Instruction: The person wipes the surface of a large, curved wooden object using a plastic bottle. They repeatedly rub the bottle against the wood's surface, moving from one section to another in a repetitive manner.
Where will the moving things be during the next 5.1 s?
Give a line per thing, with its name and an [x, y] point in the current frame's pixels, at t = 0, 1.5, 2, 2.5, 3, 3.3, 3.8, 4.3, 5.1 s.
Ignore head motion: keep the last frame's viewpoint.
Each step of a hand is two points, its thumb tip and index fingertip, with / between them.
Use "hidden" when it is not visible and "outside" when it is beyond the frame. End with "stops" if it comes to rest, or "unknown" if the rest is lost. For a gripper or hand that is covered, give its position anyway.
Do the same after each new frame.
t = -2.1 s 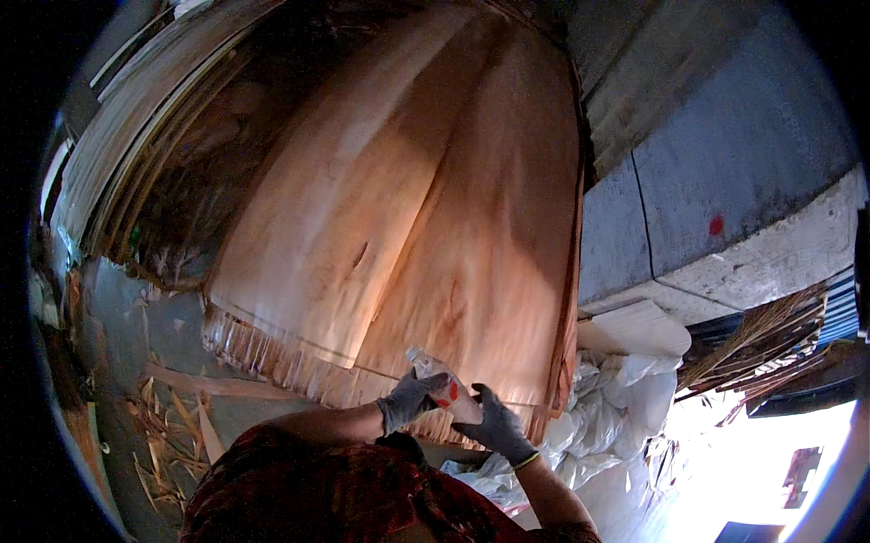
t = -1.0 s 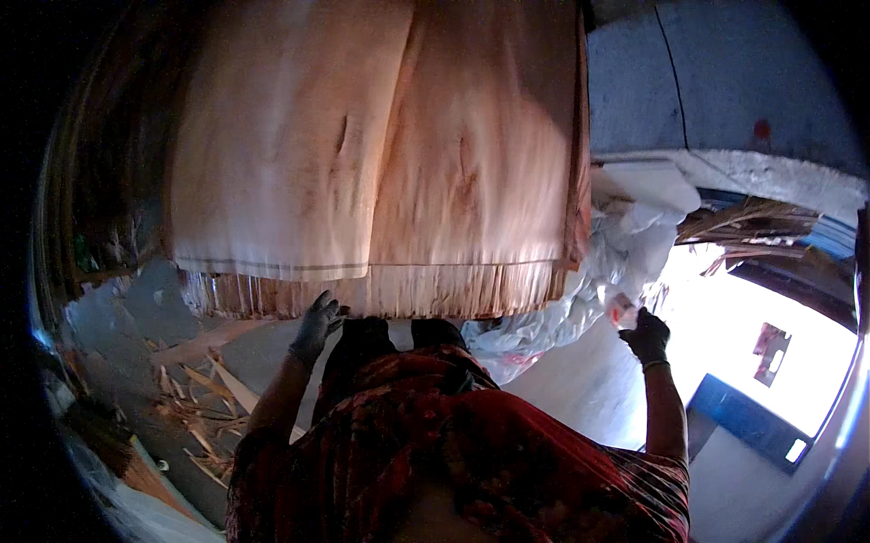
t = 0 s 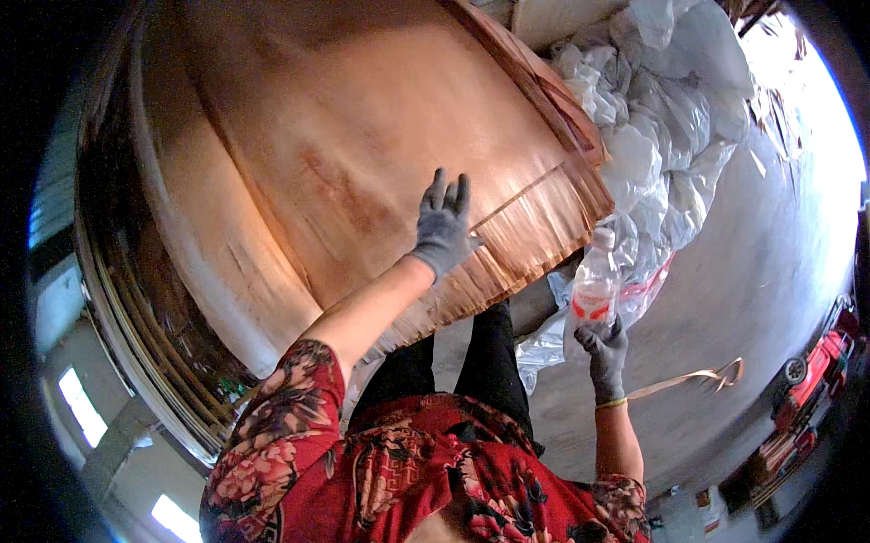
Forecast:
clear plastic bottle with red label: [595, 288] [422, 187] [381, 196] [373, 207] [428, 209] [516, 265] [404, 308] [276, 247] hidden
tan wood veneer sheets: [381, 149] [296, 113] [277, 123] [288, 127] [300, 94] [248, 90] [174, 221] [192, 261] [224, 222]
left hand: [481, 239]/[463, 178] [412, 248]/[315, 163] [274, 230]/[279, 207] [179, 236]/[213, 181] [275, 205]/[284, 221] [226, 263]/[220, 238] [151, 409]/[147, 400] [201, 421]/[200, 413] [308, 390]/[313, 390]
right hand: [581, 331]/[597, 309] [420, 231]/[453, 213] [382, 244]/[417, 213] [377, 245]/[399, 226] [428, 250]/[444, 233] [511, 298]/[524, 287] [421, 356]/[428, 307] [300, 249]/[246, 214] unknown

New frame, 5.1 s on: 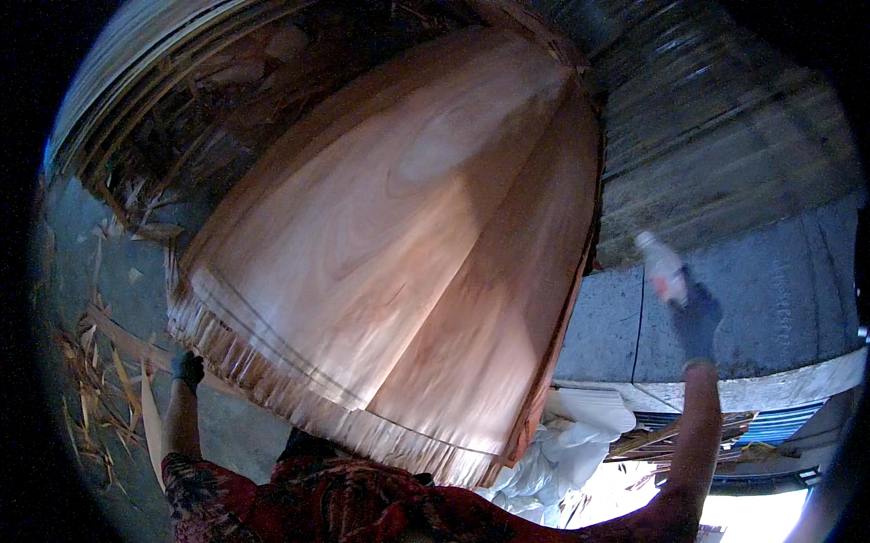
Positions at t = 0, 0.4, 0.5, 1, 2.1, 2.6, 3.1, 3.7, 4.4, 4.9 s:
clear plastic bottle with red label: [666, 274] [539, 341] [631, 286] [566, 454] [480, 496] [455, 510] [467, 508] [480, 454] [629, 367] [697, 362]
tan wood veneer sheets: [496, 299] [496, 299] [496, 299] [496, 299] [496, 299] [463, 345] [463, 337] [445, 266] [378, 240] [372, 243]
left hand: [193, 346]/[196, 352] [222, 373]/[221, 379] [223, 382]/[219, 387] [244, 407]/[245, 411] [448, 450]/[473, 427] [480, 449]/[506, 431] [498, 437]/[499, 426] [408, 332]/[388, 311] [226, 255]/[230, 250] [188, 300]/[194, 300]
right hand: [669, 299]/[681, 275] [589, 356]/[595, 321] [642, 314]/[650, 295] [582, 465]/[584, 441] [477, 508]/[475, 501] [458, 523]/[449, 515] [468, 521]/[461, 512] [480, 474]/[499, 455] [641, 386]/[652, 368] [694, 381]/[704, 375]

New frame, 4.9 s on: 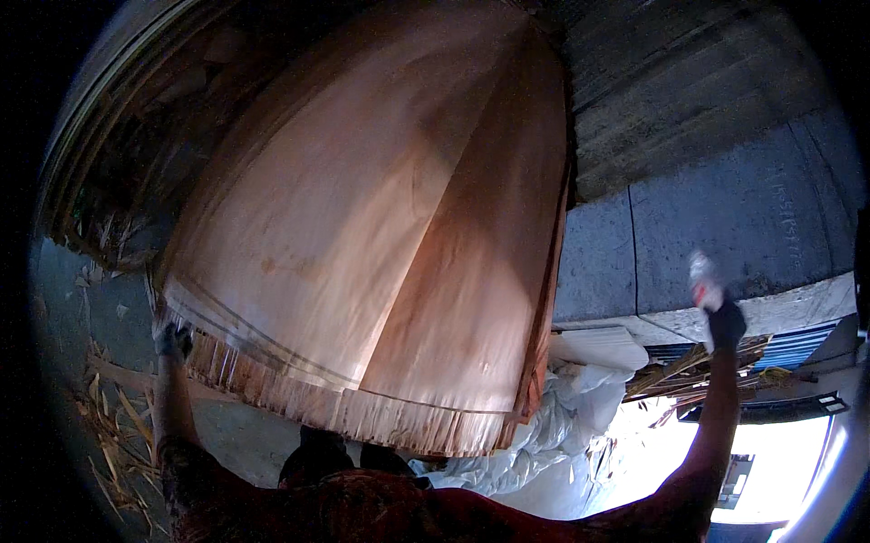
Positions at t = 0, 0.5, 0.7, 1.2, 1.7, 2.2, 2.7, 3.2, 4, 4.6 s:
clear plastic bottle with red label: [705, 288] [616, 231] [661, 225] [554, 259] [600, 367] [505, 480] [494, 477] [496, 465] [506, 378] [570, 287]
tan wood veneer sheets: [476, 265] [476, 265] [476, 265] [476, 265] [476, 265] [476, 265] [493, 347] [501, 329] [343, 205] [351, 217]
left hand: [173, 323]/[180, 321] [212, 394]/[218, 392] [229, 396]/[233, 398] [283, 421]/[281, 415] [392, 425]/[389, 412] [474, 416]/[498, 387] [490, 412]/[512, 393] [496, 387]/[494, 379] [234, 306]/[235, 305] [264, 338]/[265, 332]
right hand: [706, 309]/[715, 301] [632, 256]/[640, 250] [660, 244]/[670, 232] [583, 305]/[595, 286] [599, 390]/[612, 383] [504, 494]/[505, 490] [494, 489]/[493, 484] [497, 478]/[497, 472] [527, 398]/[537, 375] [585, 318]/[595, 298]

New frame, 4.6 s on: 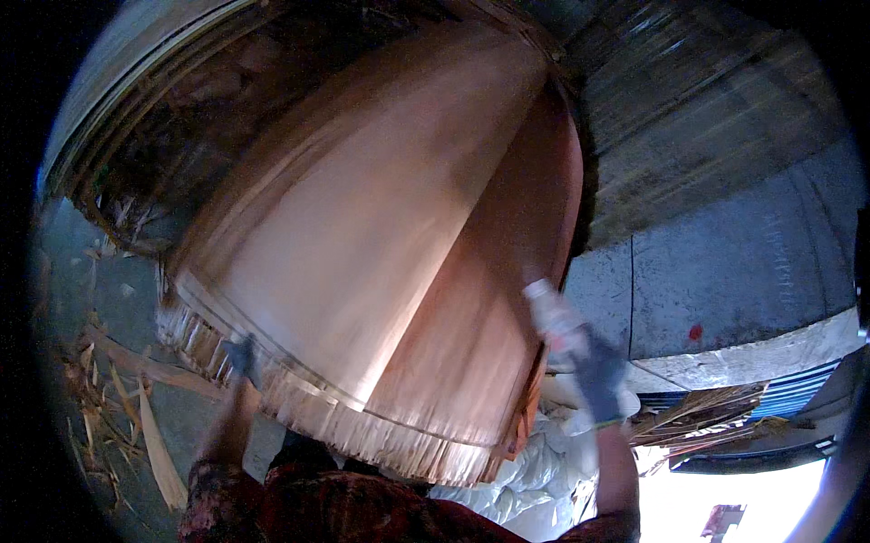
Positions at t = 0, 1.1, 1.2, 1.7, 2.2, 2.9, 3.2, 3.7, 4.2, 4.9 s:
clear plastic bottle with red label: [557, 323] [661, 248] [592, 280] [694, 294] [591, 294] [606, 338] [500, 459] [470, 507] [470, 504] [482, 495]
reddish wood veneer sheets: [476, 305] [476, 305] [476, 305] [476, 305] [476, 305] [476, 305] [476, 305] [476, 305] [484, 383] [545, 373]
left hand: [262, 338]/[263, 333] [361, 415]/[354, 402] [331, 418]/[328, 405] [306, 418]/[304, 407] [312, 426]/[309, 415] [352, 451]/[347, 431] [384, 456]/[394, 429] [447, 441]/[470, 416] [458, 433]/[481, 415] [495, 413]/[497, 403]
right hand: [569, 353]/[580, 335] [639, 277]/[653, 269] [605, 310]/[623, 294] [687, 312]/[703, 304] [605, 339]/[616, 333] [599, 377]/[608, 369] [495, 482]/[502, 481] [464, 519]/[464, 516] [468, 517]/[463, 512] [476, 517]/[476, 501]

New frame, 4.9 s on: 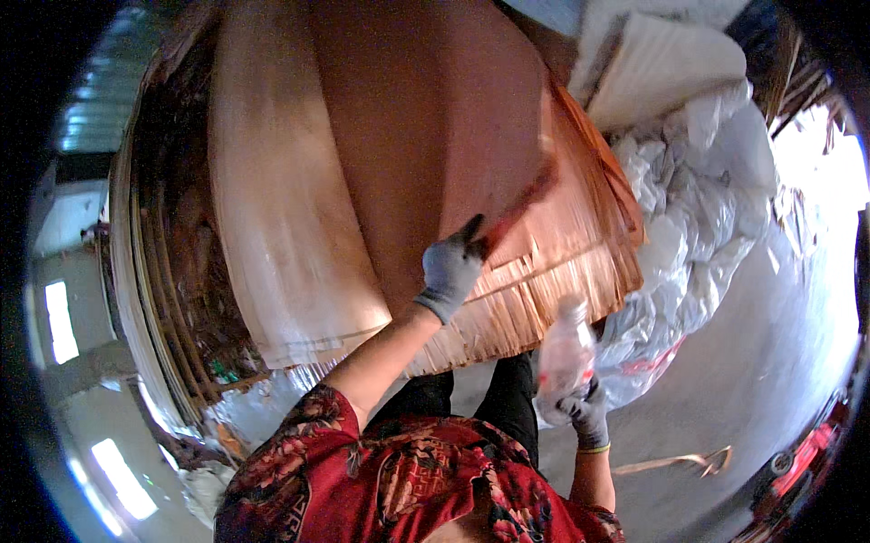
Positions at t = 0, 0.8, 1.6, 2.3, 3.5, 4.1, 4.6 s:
clear plastic bottle with red label: [567, 358] [546, 281] [462, 288] [373, 153] [259, 124] [539, 135] [543, 37]
reddish wood veneer sheets: [442, 143] [398, 128] [266, 219] [294, 212] stops
left hand: [483, 237]/[483, 218] [458, 243]/[457, 237] [264, 337]/[271, 336] [342, 317]/[340, 308] [351, 366]/[363, 357] [377, 372]/[381, 363] [371, 375]/[373, 359]
right hand: [559, 405]/[568, 368] [558, 280]/[549, 285] [490, 330]/[501, 310] [400, 146]/[401, 157] [263, 129]/[261, 86] [549, 103]/[558, 75] [559, 69]/[556, 77]

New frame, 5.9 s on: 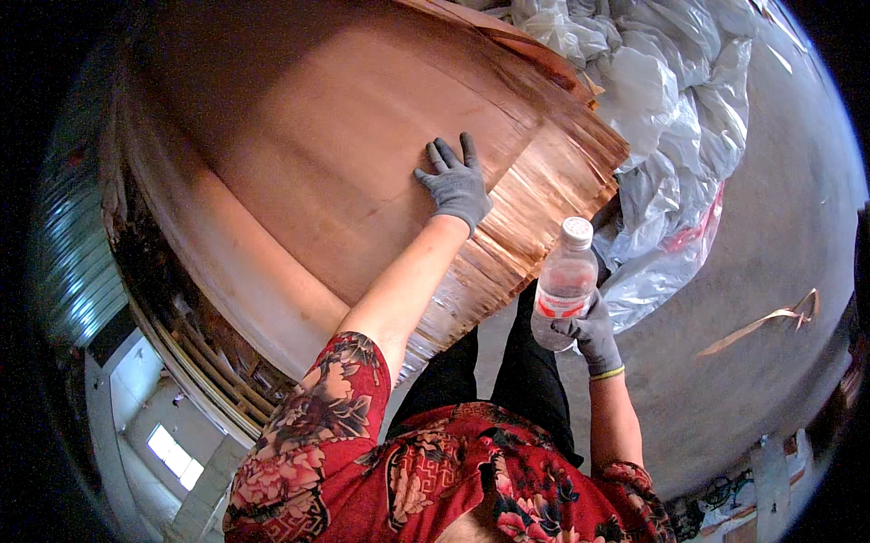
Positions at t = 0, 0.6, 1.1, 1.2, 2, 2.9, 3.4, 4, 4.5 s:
clear plastic bottle with red label: [565, 282] [542, 243] [441, 181] [425, 185] [413, 188] [407, 193] [406, 197] [420, 194] [556, 184]
reddish wood veneer sheets: [360, 149] [356, 159] [320, 159] [309, 157] [301, 155] [298, 160] [297, 160] [310, 155] [278, 150]
left hand: [486, 193]/[460, 136] [460, 189]/[432, 148] [417, 215]/[409, 177] [403, 215]/[398, 182] [345, 227]/[339, 210] [292, 220]/[320, 193] [337, 212]/[296, 177] [341, 214]/[327, 182] [287, 238]/[282, 206]
right hand: [560, 323]/[566, 280] [533, 280]/[535, 245] [451, 204]/[454, 192] [435, 211]/[441, 196] [419, 218]/[424, 193] [414, 222]/[419, 198] [408, 226]/[411, 204] [423, 220]/[427, 200] [548, 217]/[537, 202]

